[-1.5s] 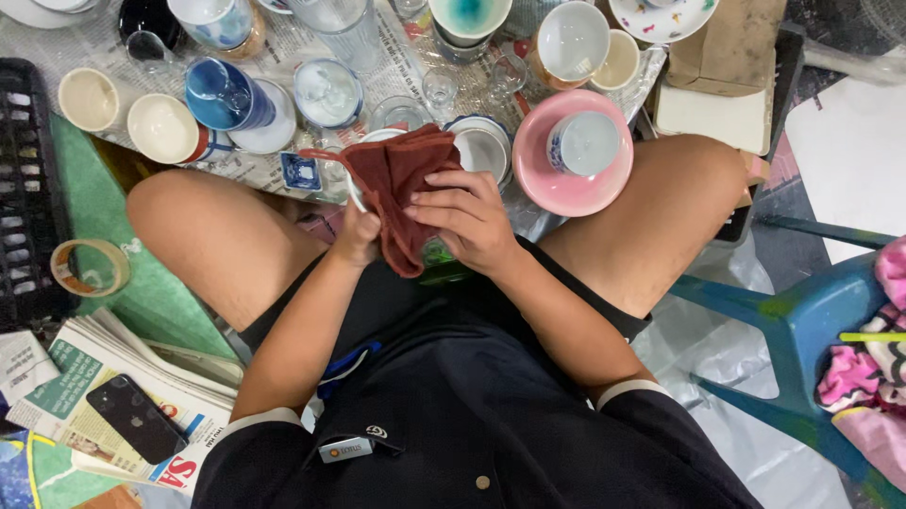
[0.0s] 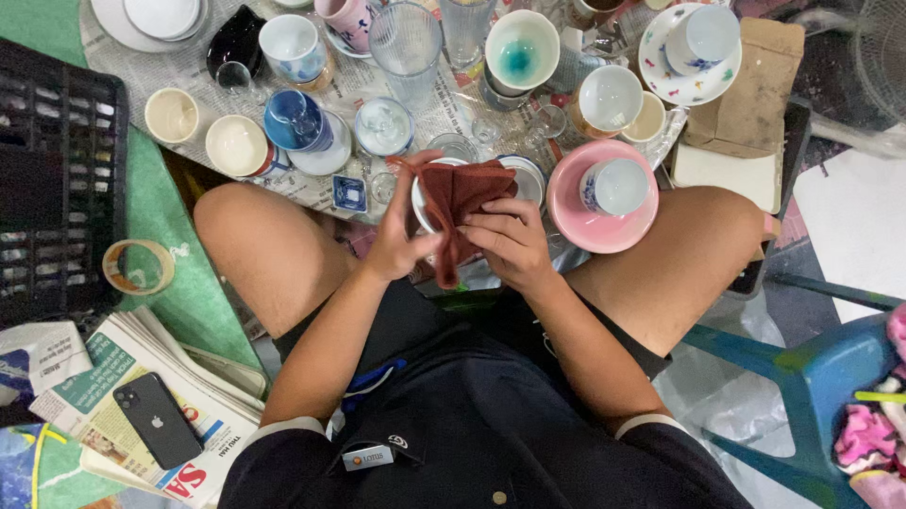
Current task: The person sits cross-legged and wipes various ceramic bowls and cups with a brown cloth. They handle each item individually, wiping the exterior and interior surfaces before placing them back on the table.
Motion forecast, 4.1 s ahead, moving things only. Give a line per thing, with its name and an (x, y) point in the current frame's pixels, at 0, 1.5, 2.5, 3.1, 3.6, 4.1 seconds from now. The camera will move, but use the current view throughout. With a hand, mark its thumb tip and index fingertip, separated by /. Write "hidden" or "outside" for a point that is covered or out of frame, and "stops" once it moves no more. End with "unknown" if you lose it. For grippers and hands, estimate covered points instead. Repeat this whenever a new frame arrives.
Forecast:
brown cloth: (460, 205) (430, 226) (429, 219) (391, 228) (369, 245) (412, 207)
blue floral porcelain lid: (436, 194) (402, 197) (378, 211) (375, 201) (373, 194) (359, 213)
left hand: (443, 237)/(438, 152) (386, 204)/(416, 154) (335, 213)/(395, 145) (397, 193)/(426, 153) (315, 179)/(388, 142) (304, 190)/(393, 133)
right hand: (473, 234)/(465, 229) (443, 265)/(442, 226) (450, 253)/(429, 224) (419, 258)/(397, 207) (410, 284)/(372, 261) (439, 243)/(414, 203)

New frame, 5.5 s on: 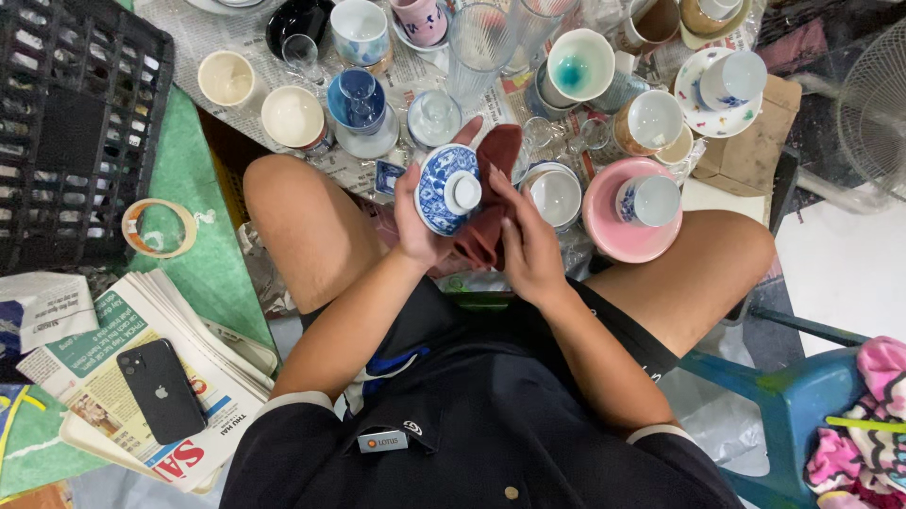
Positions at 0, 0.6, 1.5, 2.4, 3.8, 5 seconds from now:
brown cloth: (488, 198) (449, 216) (475, 253) (417, 240) (445, 242) (522, 223)
blue floral porcelain lid: (447, 189) (418, 188) (375, 187) outside outside outside
white porcelain lid with pale blue motif: hidden hidden outside outside outside (483, 193)
left hand: (414, 159)/(478, 129) (430, 173)/(480, 168) (353, 140)/(380, 145) outside (399, 3)/outside (467, 242)/(491, 137)
right hand: (508, 223)/(494, 181) (473, 231)/(449, 199) (521, 244)/(500, 220) (443, 216)/(412, 208) (487, 218)/(466, 210) (540, 219)/(531, 187)

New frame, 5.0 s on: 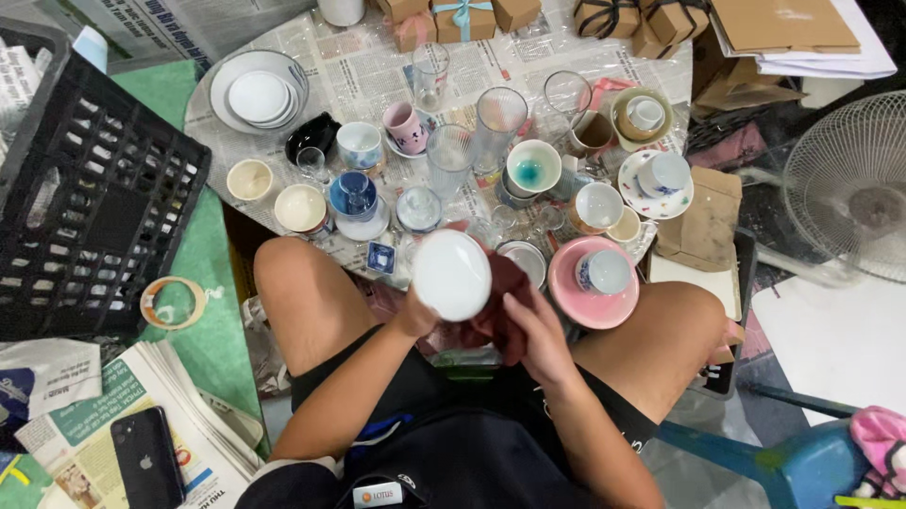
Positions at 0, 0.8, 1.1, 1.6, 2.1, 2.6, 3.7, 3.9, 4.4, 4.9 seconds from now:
brown cloth: (498, 304) (435, 287) (453, 272) (438, 301) (486, 324) (481, 305) (448, 285) (451, 289) (434, 295) (423, 274)
white porcelain lid with pale blue motif: (452, 274) (414, 263) (422, 275) (407, 271) (421, 256) (443, 279) (406, 281) (414, 277) (418, 254) (409, 263)
left hand: (442, 318)/(465, 230) (399, 296)/(440, 244) (418, 295)/(442, 241) (403, 319)/(440, 241) (417, 257)/(424, 234) (456, 278)/(456, 264) (434, 272)/(448, 248) (439, 272)/(456, 253) (432, 263)/(442, 241) (439, 279)/(438, 237)
right hand: (513, 301)/(505, 273) (464, 351)/(434, 307) (470, 333)/(455, 274) (465, 352)/(438, 313) (507, 332)/(504, 295) (493, 348)/(497, 290) (459, 337)/(451, 293) (462, 333)/(457, 286) (457, 343)/(441, 302) (431, 335)/(422, 296)

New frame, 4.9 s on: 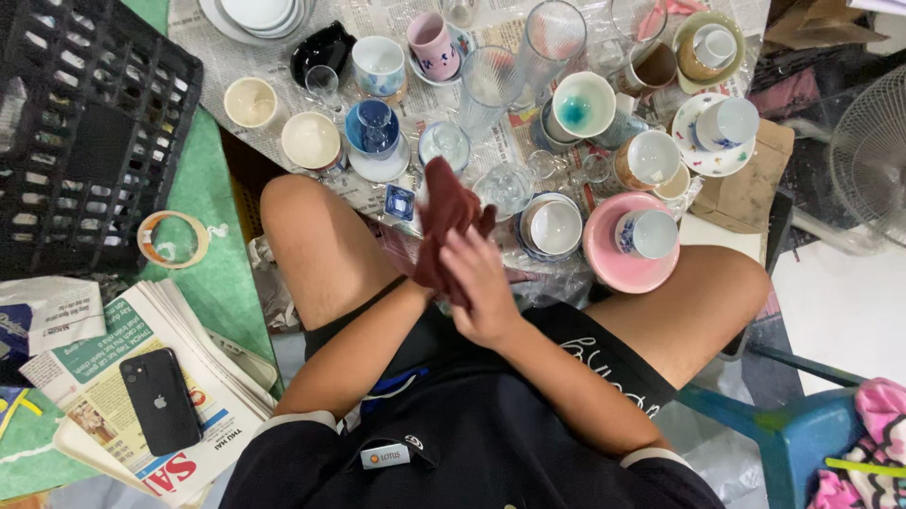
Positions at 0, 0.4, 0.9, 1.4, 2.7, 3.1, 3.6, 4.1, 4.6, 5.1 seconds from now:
brown cloth: (449, 226) (462, 246) (474, 220) (478, 218) (467, 248) (499, 239) (454, 236) (483, 276) (526, 308) (571, 232)
white porcelain lid with pale blue motif: (436, 215) (430, 222) (438, 208) (442, 213) (440, 212) (458, 230) (460, 227) (462, 224) (514, 253) (449, 222)
left hand: (467, 231)/(463, 184) (445, 219)/(471, 175) (397, 199)/(472, 173) (400, 198)/(453, 180) (401, 209)/(469, 167) (435, 221)/(481, 194) (426, 210)/(492, 194) (454, 225)/(462, 174) (507, 299)/(510, 208) (416, 227)/(461, 163)
right hand: (455, 291)/(449, 251) (469, 293)/(467, 267) (479, 282)/(468, 243) (486, 265)/(485, 211) (487, 298)/(469, 253) (517, 274)/(510, 215) (469, 289)/(453, 235) (497, 291)/(494, 249) (533, 270)/(526, 254) (588, 236)/(589, 209)

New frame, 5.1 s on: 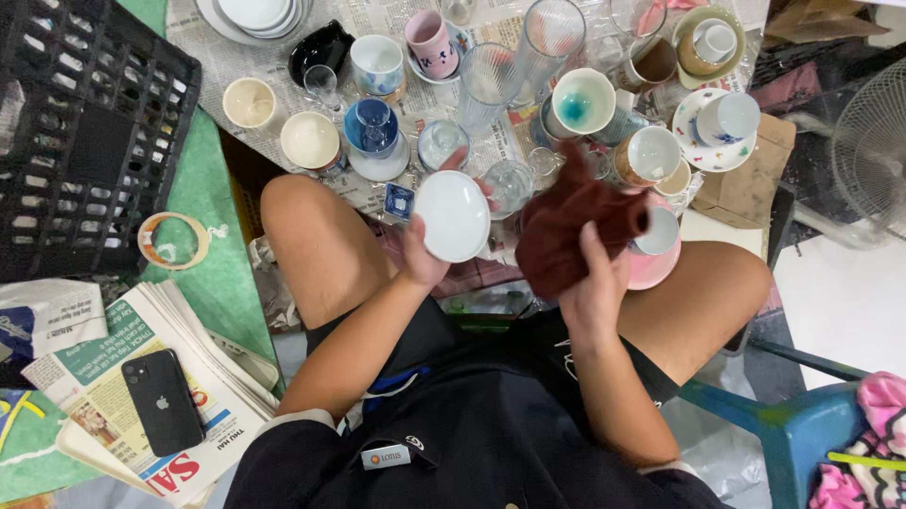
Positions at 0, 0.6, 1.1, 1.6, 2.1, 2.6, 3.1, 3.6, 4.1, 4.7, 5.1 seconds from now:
brown cloth: (573, 226) (447, 218) (467, 228) (461, 222) (457, 228) (449, 244) (475, 216) (463, 269) (624, 231) (515, 233) (512, 255)
white porcelain lid with pale blue motif: (450, 216) (442, 214) (436, 212) (438, 210) (441, 208) (447, 202) (452, 214) (452, 218) (472, 213) (487, 249) (503, 283)
left hand: (417, 221)/(462, 156) (423, 193)/(464, 174) (413, 194)/(469, 171) (440, 203)/(488, 186) (414, 205)/(462, 176) (414, 209)/(459, 176) (441, 236)/(473, 182) (422, 216)/(462, 176) (427, 191)/(469, 181) (491, 250)/(502, 228) (487, 260)/(487, 249)
right hand: (591, 230)/(592, 203) (450, 293)/(436, 225) (491, 289)/(463, 237) (460, 292)/(453, 218) (463, 289)/(453, 227) (448, 300)/(441, 239) (462, 269)/(472, 209) (482, 308)/(463, 263) (662, 242)/(630, 203) (524, 254)/(535, 228) (530, 261)/(537, 243)

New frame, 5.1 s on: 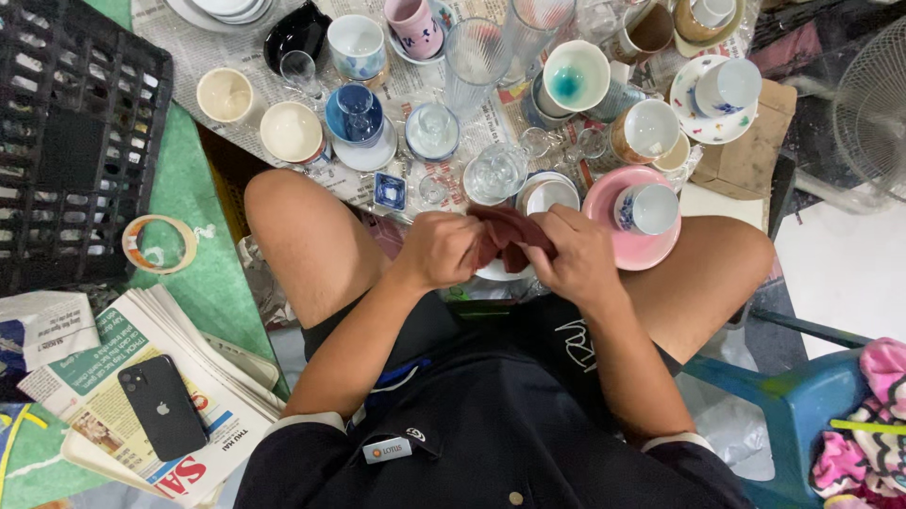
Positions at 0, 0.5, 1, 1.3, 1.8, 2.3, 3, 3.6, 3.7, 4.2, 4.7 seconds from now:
brown cloth: (507, 236) (499, 225) (424, 277) (449, 242) (418, 264) (417, 260) (419, 264) (418, 268) stops
white porcelain lid with pale blue motif: (498, 266) (465, 233) (395, 160) (266, 30) outside outside stops
black cat-shaped dish: (296, 35) (296, 35) (296, 35) (296, 35) (296, 35) (296, 35) (315, 17) (320, 2) outside outside outside
left hand: (481, 243)/(481, 231) (450, 217)/(454, 226) (341, 147)/(374, 174) (215, 33)/(233, 46) outside outside (299, 51)/(280, 51) (295, 17)/(283, 34) (292, 8)/(282, 25) outside outside
right hand: (525, 242)/(532, 223) (504, 238)/(516, 211) (443, 268)/(423, 247) (473, 237)/(469, 206) (435, 263)/(433, 244) (433, 262)/(429, 249) (441, 265)/(433, 255) (438, 270)/(432, 262) (437, 268)/(432, 261) (434, 271)/(426, 261) (433, 267)/(424, 258)

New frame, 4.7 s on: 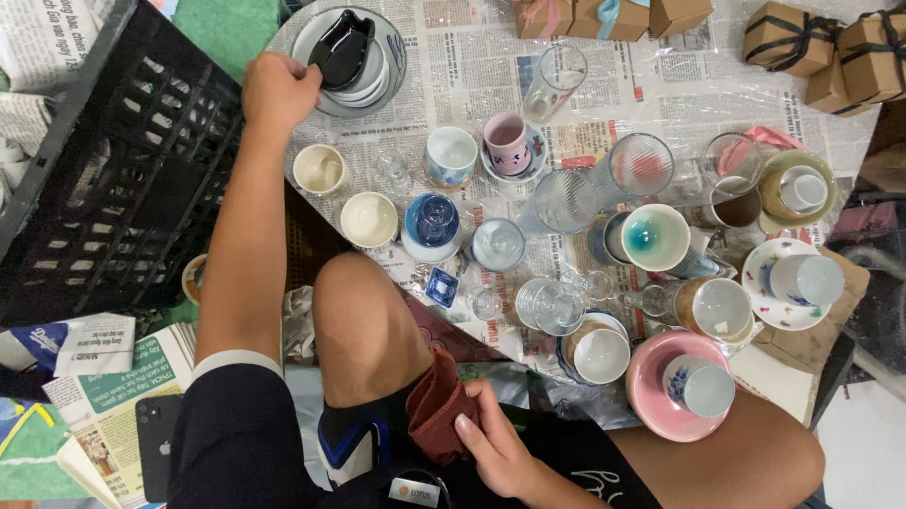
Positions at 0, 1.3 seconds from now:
left hand: (315, 68)/(310, 84) (457, 178)/(447, 126)
right hand: (460, 418)/(453, 400) (490, 422)/(475, 404)

